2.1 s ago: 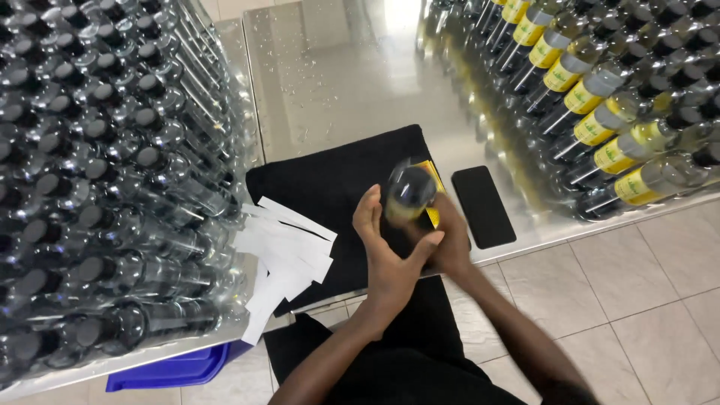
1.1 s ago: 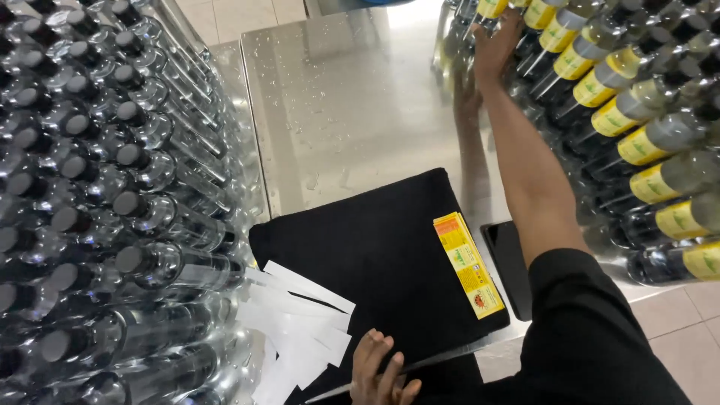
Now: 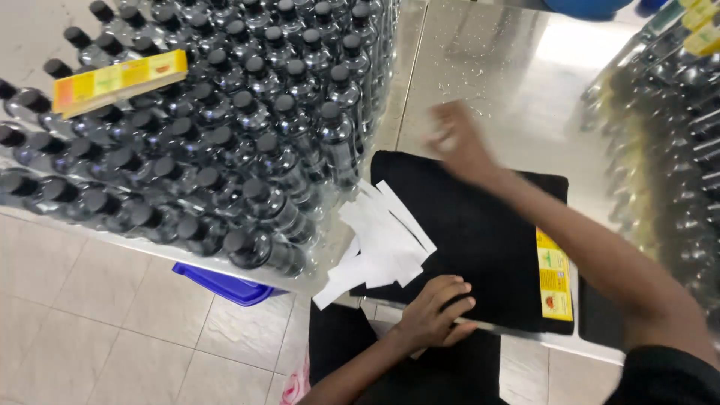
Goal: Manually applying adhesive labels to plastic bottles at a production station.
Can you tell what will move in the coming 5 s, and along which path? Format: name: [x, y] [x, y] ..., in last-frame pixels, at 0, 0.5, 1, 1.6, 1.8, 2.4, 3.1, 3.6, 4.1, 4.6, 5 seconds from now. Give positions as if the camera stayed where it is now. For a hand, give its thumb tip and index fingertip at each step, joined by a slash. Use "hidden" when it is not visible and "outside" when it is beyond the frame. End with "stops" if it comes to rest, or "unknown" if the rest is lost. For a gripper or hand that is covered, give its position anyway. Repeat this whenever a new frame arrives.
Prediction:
clear plastic bottle with black cap: [339, 146] [367, 142] [470, 238] [462, 247] [468, 247] stops
yellow adhesive label: [554, 276] [554, 276] [554, 276] [554, 276] [554, 276] [551, 264] [556, 278] [518, 305] [508, 305] [468, 267] [520, 333]
white label backing strip: hidden hidden hidden hidden hidden hidden [555, 277] [518, 305] [509, 312] [490, 316] [522, 340]
left hand: [474, 325]/[472, 302] [420, 363]/[423, 357] [432, 316]/[437, 309] [444, 282]/[448, 271] [448, 283]/[451, 270] [454, 287]/[460, 273] [494, 281]/[489, 241] [501, 280]/[502, 266] [505, 295]/[502, 284] [441, 241]/[432, 229] [518, 310]/[511, 278]
right hand: [430, 135]/[437, 118] [350, 172]/[373, 143] [461, 243]/[479, 228] [455, 246]/[477, 233] [465, 250]/[486, 237] [539, 287]/[550, 284] [566, 303]/[568, 301] [496, 306]/[520, 290] [510, 305]/[514, 297] [504, 347]/[504, 334] [534, 320]/[539, 302]

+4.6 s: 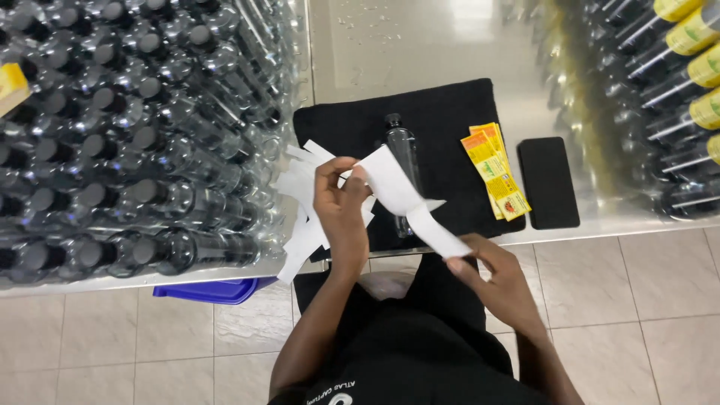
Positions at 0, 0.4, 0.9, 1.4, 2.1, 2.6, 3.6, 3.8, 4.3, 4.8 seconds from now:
yellow adhesive label: [401, 191] [455, 236] [464, 223] [443, 238] [494, 205] [408, 197] [420, 194] [414, 176] [409, 165] [409, 164]
white label backing strip: [433, 231] [458, 242] [459, 223] [424, 233] [299, 190] hidden hidden hidden hidden hidden
left hand: [361, 173]/[352, 164] [442, 215]/[430, 186] [484, 279]/[472, 227] [407, 214]/[429, 212] [327, 181]/[324, 167] [406, 205]/[403, 190] [391, 200]/[384, 189] [386, 179]/[378, 162] [386, 167]/[375, 149] [387, 167]/[376, 148]
right hand: [456, 254]/[456, 242] [466, 219]/[470, 201] [493, 230]/[488, 227] [467, 240]/[467, 235] [534, 208]/[531, 204] [473, 204]/[466, 172] [437, 189]/[439, 187] [430, 173]/[434, 173] [424, 159]/[427, 154] [425, 158]/[428, 153]

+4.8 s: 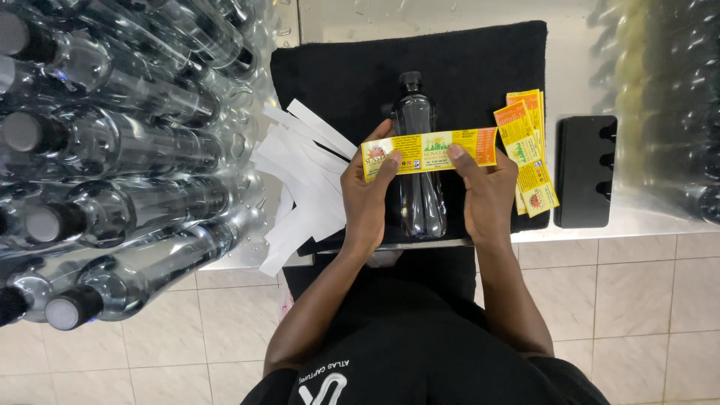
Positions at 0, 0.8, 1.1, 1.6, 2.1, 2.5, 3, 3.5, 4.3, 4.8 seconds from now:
clear plastic bottle with black cap: [419, 158] [419, 158] [419, 158] [423, 160] [461, 199] [481, 207] [449, 260] [423, 262] [449, 242] [447, 237]
yellow adhesive label: [430, 152] [430, 152] [428, 151] [431, 151] [450, 207] [466, 226] [448, 285] [440, 285] [461, 256] [452, 249]
left hand: [401, 159]/[386, 126] [401, 158]/[386, 127] [401, 157]/[388, 129] [408, 158]/[399, 143] [448, 232]/[427, 186] [460, 303]/[446, 282] [402, 308]/[434, 278] [371, 285]/[434, 256] [492, 289]/[466, 209] [495, 299]/[461, 222]
right hand: [452, 149]/[455, 136] [450, 148]/[453, 140] [444, 148]/[449, 144] [439, 152]/[448, 151] [446, 234]/[432, 193] [437, 245]/[460, 190] [413, 265]/[450, 214] [408, 284]/[427, 239] [448, 291]/[435, 249] [433, 279]/[448, 250]

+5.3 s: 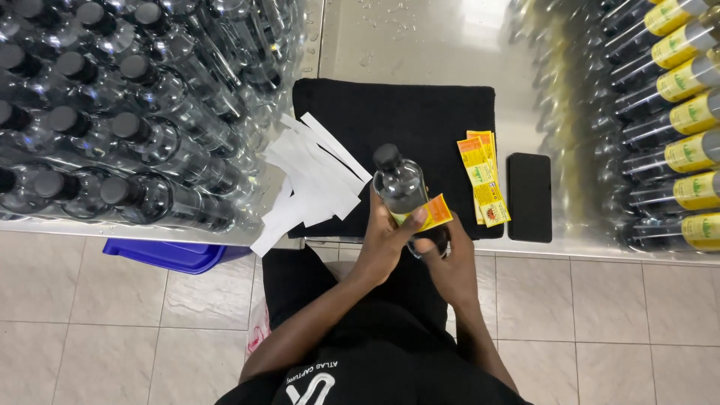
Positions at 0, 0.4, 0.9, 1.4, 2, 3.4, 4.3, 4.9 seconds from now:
clear plastic bottle with black cap: [407, 202] [402, 199] [395, 205] [402, 206] [405, 204] [443, 202] outside outside
yellow adhesive label: [419, 216] [415, 214] [400, 216] [406, 216] [410, 215] [436, 220] outside outside
left hand: [428, 216]/[402, 173] [420, 214]/[392, 168] [423, 210]/[398, 172] [430, 228]/[408, 177] [427, 216]/[400, 172] [475, 228]/[425, 141] [426, 211]/[421, 192] [423, 212]/[421, 202]
right hand: [424, 238]/[428, 209] [418, 230]/[420, 205] [402, 256]/[400, 226] [405, 256]/[407, 230] [425, 222]/[431, 219] [418, 243]/[439, 213] outside outside

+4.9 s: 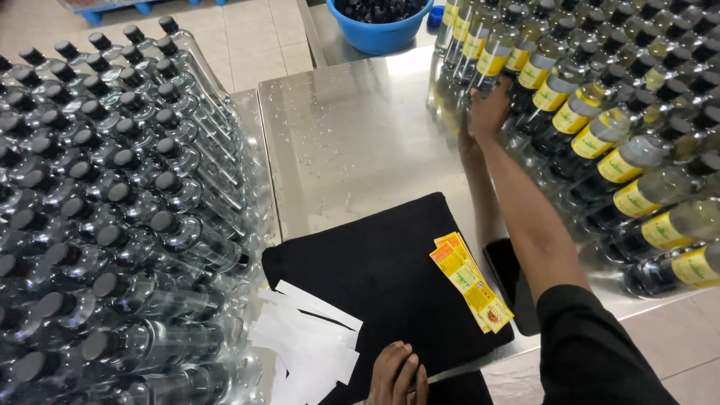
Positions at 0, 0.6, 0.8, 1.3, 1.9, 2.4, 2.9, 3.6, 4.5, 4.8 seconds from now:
clear plastic bottle with black cap: hidden [201, 246] [201, 246] [257, 244] [382, 317] stops
yellow adhesive label: [470, 287] [470, 287] [470, 287] [470, 287] [470, 287] [470, 287] [467, 291] [444, 367] [479, 373] [410, 378]
white label backing strip: hidden hidden hidden hidden hidden hidden hidden [445, 378] [465, 377] [426, 398]
left hand: [422, 364]/[416, 356] [416, 396]/[413, 390] outside outside outside [377, 389]/[376, 375] [381, 397]/[382, 383] [408, 363]/[399, 341] [428, 374]/[420, 360] [376, 365]/[353, 346]
right hand: [472, 90]/[498, 75] [336, 160]/[331, 142] [222, 273]/[223, 226] [242, 289]/[272, 241] [366, 330]/[395, 299] [367, 336]/[398, 299] [478, 321]/[481, 312] [470, 371]/[472, 361] [494, 360]/[497, 364] outside

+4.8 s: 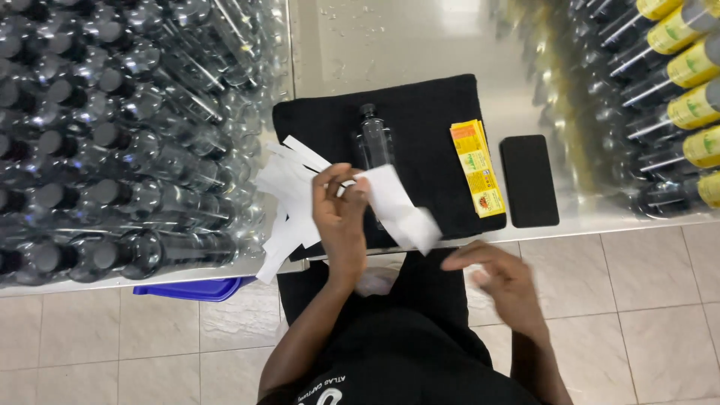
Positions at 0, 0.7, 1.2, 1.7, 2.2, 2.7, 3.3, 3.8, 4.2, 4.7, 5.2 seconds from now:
yellow adhesive label: [394, 204] [441, 225] [389, 256] [362, 251] [347, 249] [472, 242] [360, 213] [390, 186] [386, 186] [370, 131] [367, 123]
white label backing strip: [405, 216] [431, 213] [394, 239] [387, 246] [349, 239] [276, 190] [276, 203] stops
left hand: [364, 185]/[346, 169] [441, 261]/[435, 229] [376, 223]/[406, 221] [375, 239]/[410, 227] [322, 213]/[369, 215] [251, 158]/[244, 148] [354, 205]/[356, 194] [373, 189]/[369, 178] [369, 195]/[371, 192] [359, 149]/[356, 142] [358, 142]/[354, 134]
right hand: [469, 264]/[458, 260] [482, 214]/[470, 217] [423, 241]/[418, 234] [398, 246]/[397, 232] [390, 241]/[389, 234] [546, 251]/[540, 251] [423, 257]/[396, 256] [415, 248]/[416, 236] [415, 184]/[420, 198] [399, 149]/[405, 152] [399, 143]/[401, 143]

